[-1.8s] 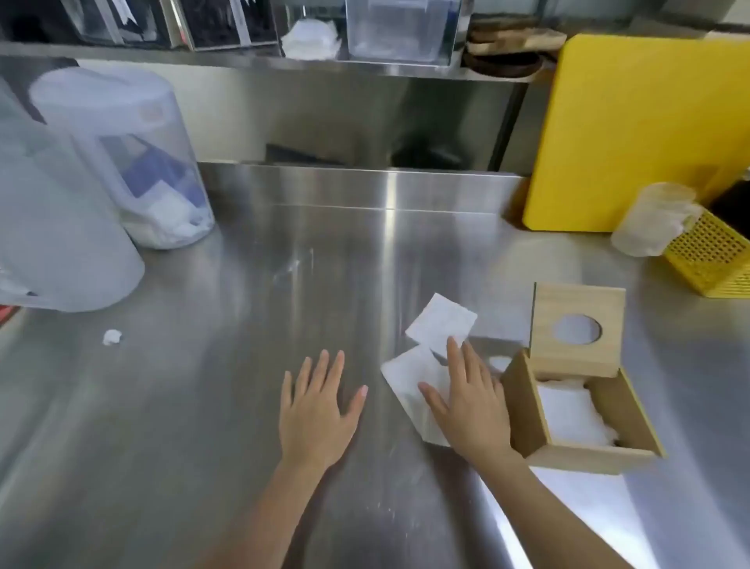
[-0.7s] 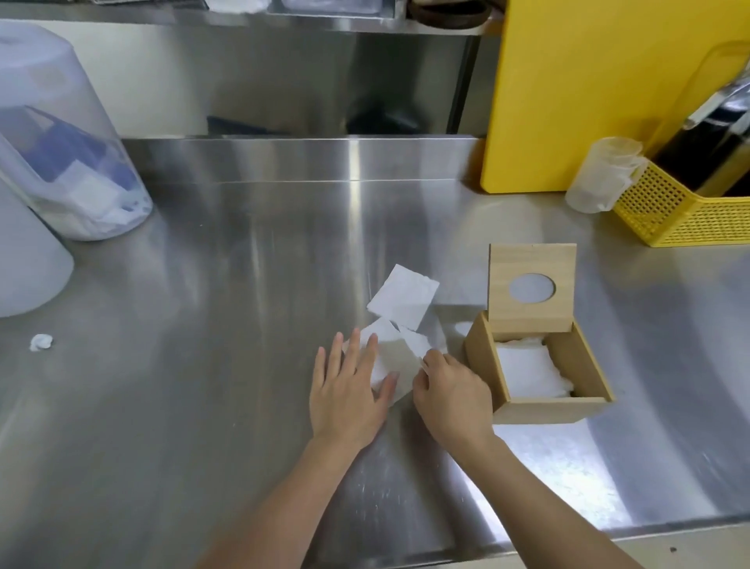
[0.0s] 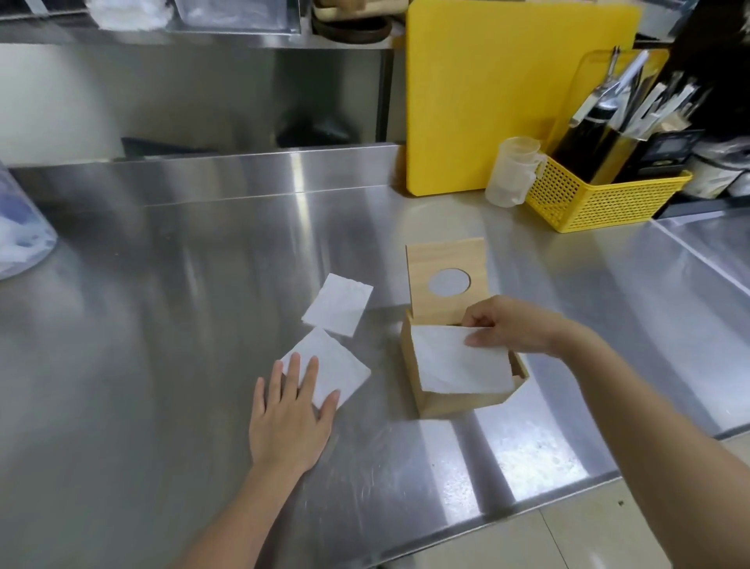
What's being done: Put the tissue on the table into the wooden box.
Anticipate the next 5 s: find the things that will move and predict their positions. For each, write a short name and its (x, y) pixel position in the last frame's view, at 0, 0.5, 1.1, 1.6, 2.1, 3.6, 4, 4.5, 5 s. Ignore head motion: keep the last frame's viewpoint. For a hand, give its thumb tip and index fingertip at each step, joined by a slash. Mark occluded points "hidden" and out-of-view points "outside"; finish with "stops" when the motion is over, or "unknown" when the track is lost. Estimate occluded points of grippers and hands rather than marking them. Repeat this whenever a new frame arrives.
white tissue sheet: (327, 367) (327, 367) (327, 367) (315, 369) (332, 361) (461, 360) (453, 360) stops
left hand: (333, 386)/(311, 364) (331, 386)/(308, 366) (331, 384)/(308, 366) (279, 399)/(250, 371) (290, 396)/(253, 365) (385, 379)/(355, 358) (384, 380)/(355, 358) (341, 365)/(314, 330) (290, 340)/(261, 314)
right hand: (464, 338)/(471, 344) (465, 339)/(459, 336) (338, 331)/(342, 329) (333, 359)/(350, 341) (347, 341)/(345, 337) (459, 341)/(456, 331) (473, 354)/(467, 356) (420, 324)/(414, 304) (336, 304)/(355, 298)

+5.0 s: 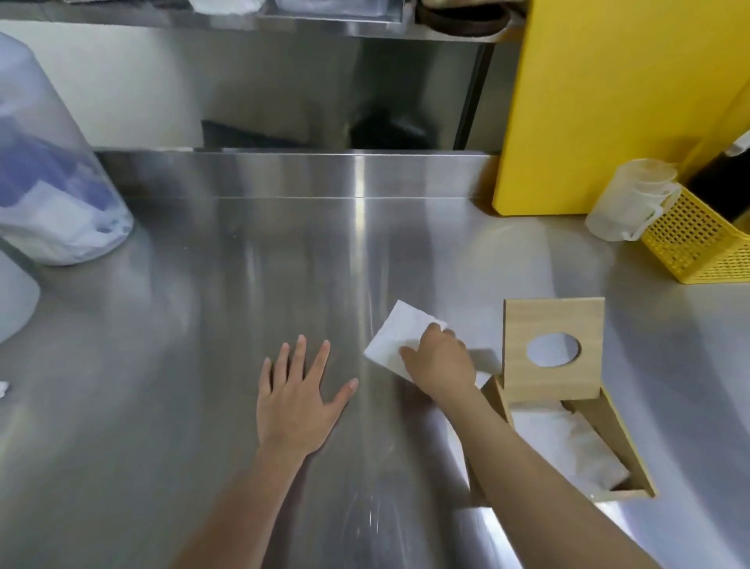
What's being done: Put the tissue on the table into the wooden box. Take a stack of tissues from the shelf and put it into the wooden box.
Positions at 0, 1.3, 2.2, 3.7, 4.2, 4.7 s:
white tissue sheet: (404, 339) (443, 389) (568, 454) (559, 460) (570, 460) hidden
left hand: (351, 379)/(322, 340) (376, 394)/(341, 348) (474, 453)/(420, 387) (472, 451)/(419, 390) (472, 447)/(420, 383) (401, 273)/(369, 261)
right hand: (407, 345)/(427, 338) (444, 372)/(448, 362) (556, 426)/(555, 414) (583, 447)/(557, 439) (568, 469)/(554, 440) (451, 287)/(422, 253)

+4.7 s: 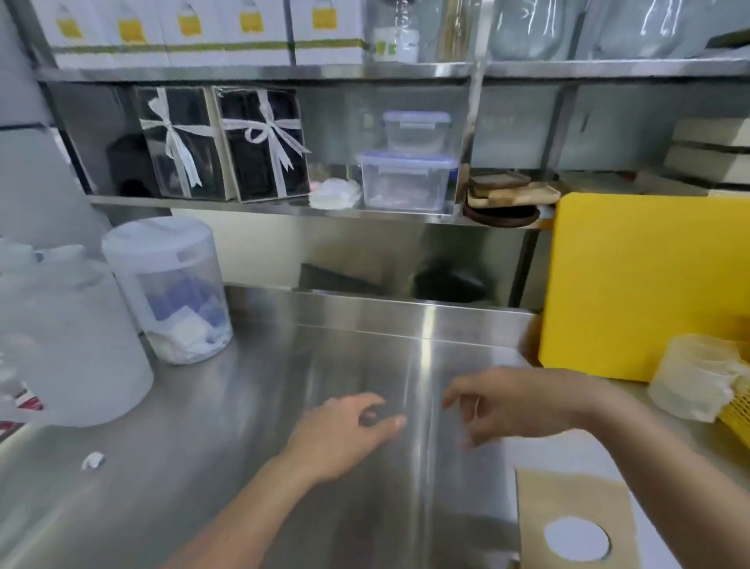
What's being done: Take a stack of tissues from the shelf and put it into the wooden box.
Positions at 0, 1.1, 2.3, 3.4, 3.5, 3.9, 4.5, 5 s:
stack of white tissues: (335, 195) (330, 194) (327, 223) (533, 443) (572, 489) outside outside outside
left hand: (411, 419)/(393, 402) (316, 172)/(318, 188) (306, 189)/(317, 219) (477, 425)/(469, 435) (504, 461)/(491, 476) outside outside outside
right hand: (448, 440)/(432, 404) (333, 181)/(352, 184) (338, 225)/(346, 223) (573, 429)/(563, 416) (608, 467)/(602, 457) outside outside outside

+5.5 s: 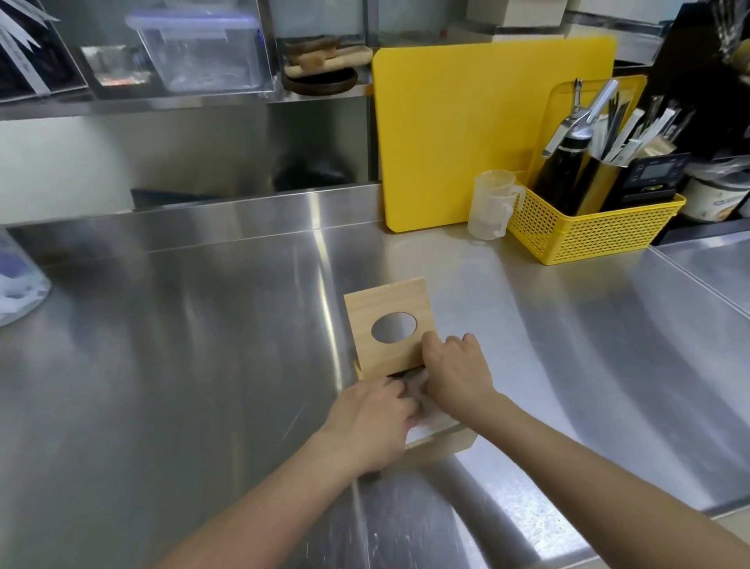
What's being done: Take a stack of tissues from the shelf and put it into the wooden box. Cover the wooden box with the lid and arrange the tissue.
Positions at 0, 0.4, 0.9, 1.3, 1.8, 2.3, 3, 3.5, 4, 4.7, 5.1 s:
stack of white tissues: (423, 411) (420, 401) (418, 402) (415, 397) (413, 407) (413, 407) (413, 407) (413, 407) hidden hidden (405, 431)
wooden box lid with oval hole: (394, 327) (394, 327) (394, 327) (394, 327) (392, 326) (420, 370) (424, 427) (419, 428) (425, 429) stops
left hand: (421, 404)/(413, 405) (414, 398)/(404, 386) (402, 416)/(388, 402) (398, 424)/(378, 429) (368, 377)/(366, 345) (389, 355)/(402, 365) (415, 464)/(391, 372) stops
right hand: (439, 373)/(433, 360) (426, 378)/(420, 355) (447, 380)/(444, 383) (446, 407)/(453, 408) (430, 351)/(416, 324) (440, 343)/(418, 350) (440, 419)/(423, 386) (449, 453)/(453, 456) (435, 472)/(439, 449) (431, 447)/(437, 437) (428, 425)/(440, 435)

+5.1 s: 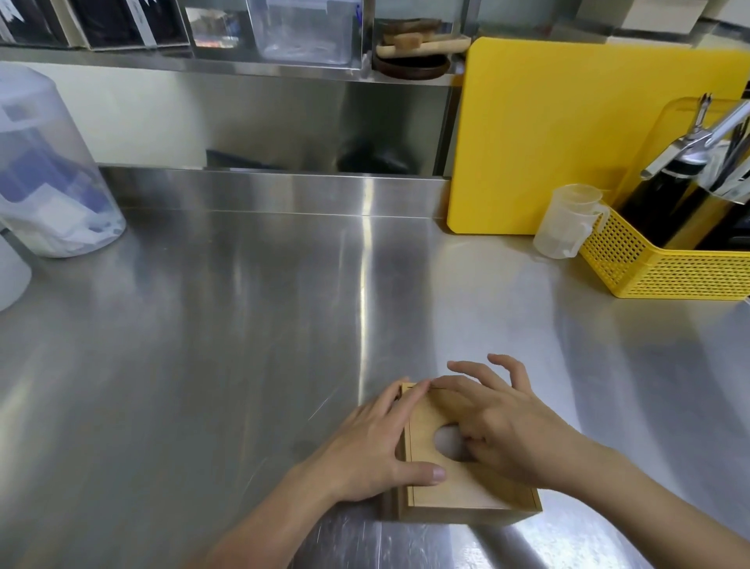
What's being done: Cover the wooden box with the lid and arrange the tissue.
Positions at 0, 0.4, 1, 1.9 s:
stack of white tissues: (450, 442) (458, 444) (473, 444) (468, 431)
left hand: (447, 475)/(434, 372) (464, 480)/(464, 388) (476, 456)/(469, 428) (440, 417)/(417, 368)
right hand: (466, 440)/(477, 454) (473, 450)/(457, 442) (479, 446)/(483, 443) (533, 563)/(502, 390)

